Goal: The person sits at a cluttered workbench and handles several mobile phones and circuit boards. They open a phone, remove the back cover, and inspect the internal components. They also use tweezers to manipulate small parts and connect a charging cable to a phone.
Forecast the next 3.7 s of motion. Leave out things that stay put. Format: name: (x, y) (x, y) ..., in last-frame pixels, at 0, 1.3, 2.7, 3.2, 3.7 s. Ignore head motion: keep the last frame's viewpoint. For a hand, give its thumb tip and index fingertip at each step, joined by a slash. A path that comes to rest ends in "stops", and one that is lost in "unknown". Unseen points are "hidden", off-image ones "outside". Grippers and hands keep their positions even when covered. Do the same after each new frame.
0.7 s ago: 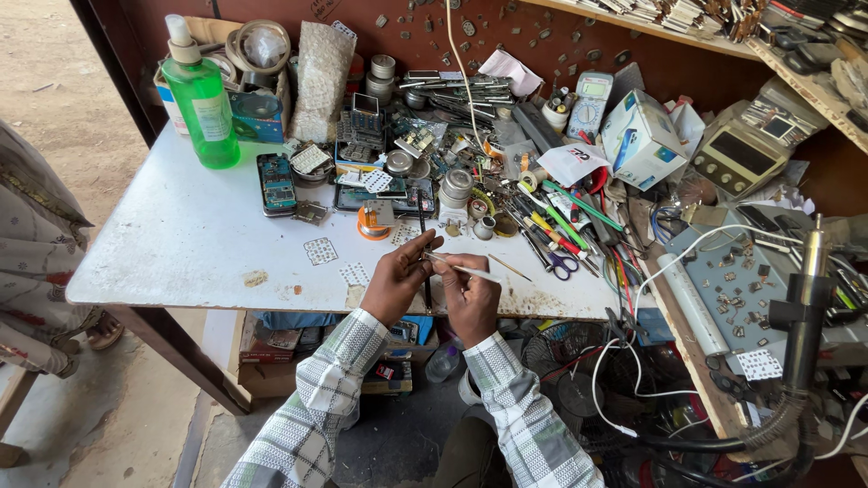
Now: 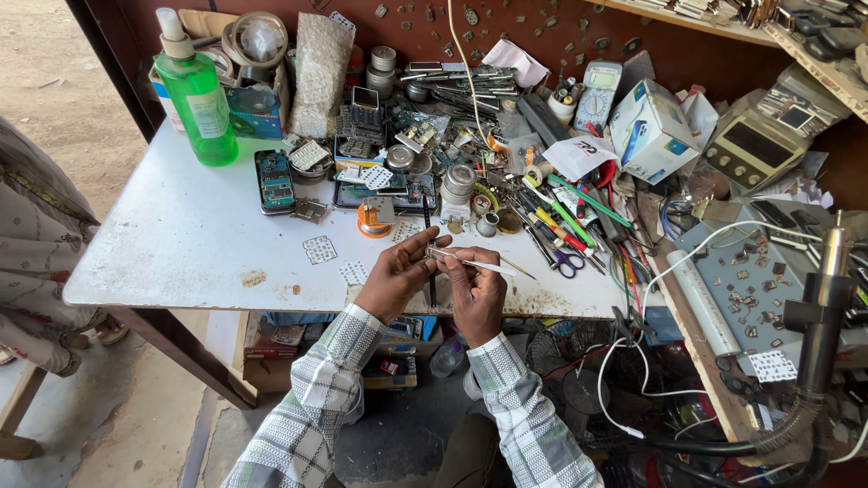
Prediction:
metal tweezers: (476, 264) (477, 264) (489, 249) (491, 261) (516, 256)
left hand: (433, 264)/(436, 229) (436, 263)/(437, 228) (424, 249)/(438, 235) (429, 264)/(435, 233) (427, 262)/(435, 232)
right hand: (450, 262)/(458, 255) (450, 261)/(461, 254) (470, 245)/(480, 241) (467, 266)/(475, 261) (493, 257)/(495, 251)

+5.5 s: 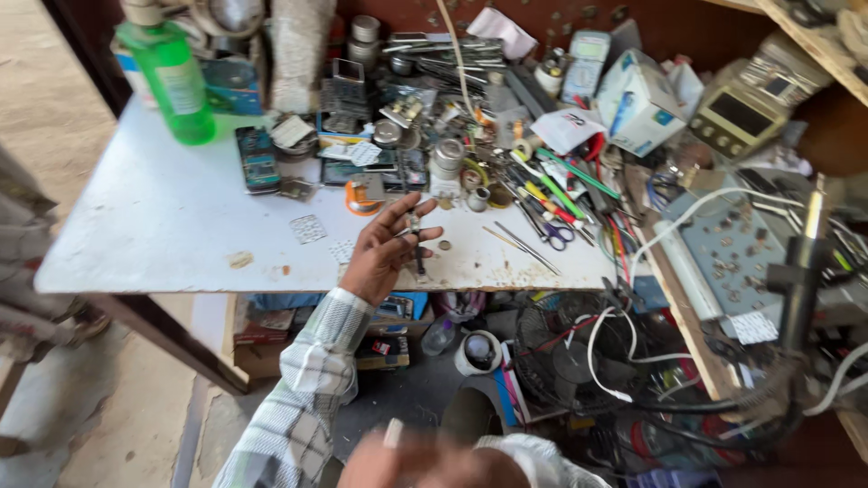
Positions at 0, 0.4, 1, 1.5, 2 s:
thin wooden pick: (503, 239) (503, 239) (492, 232) (451, 215) (426, 225)
right hand: outside (504, 243)/(511, 232) (498, 230)/(504, 228) (456, 223)/(458, 210) (435, 232)/(441, 221)

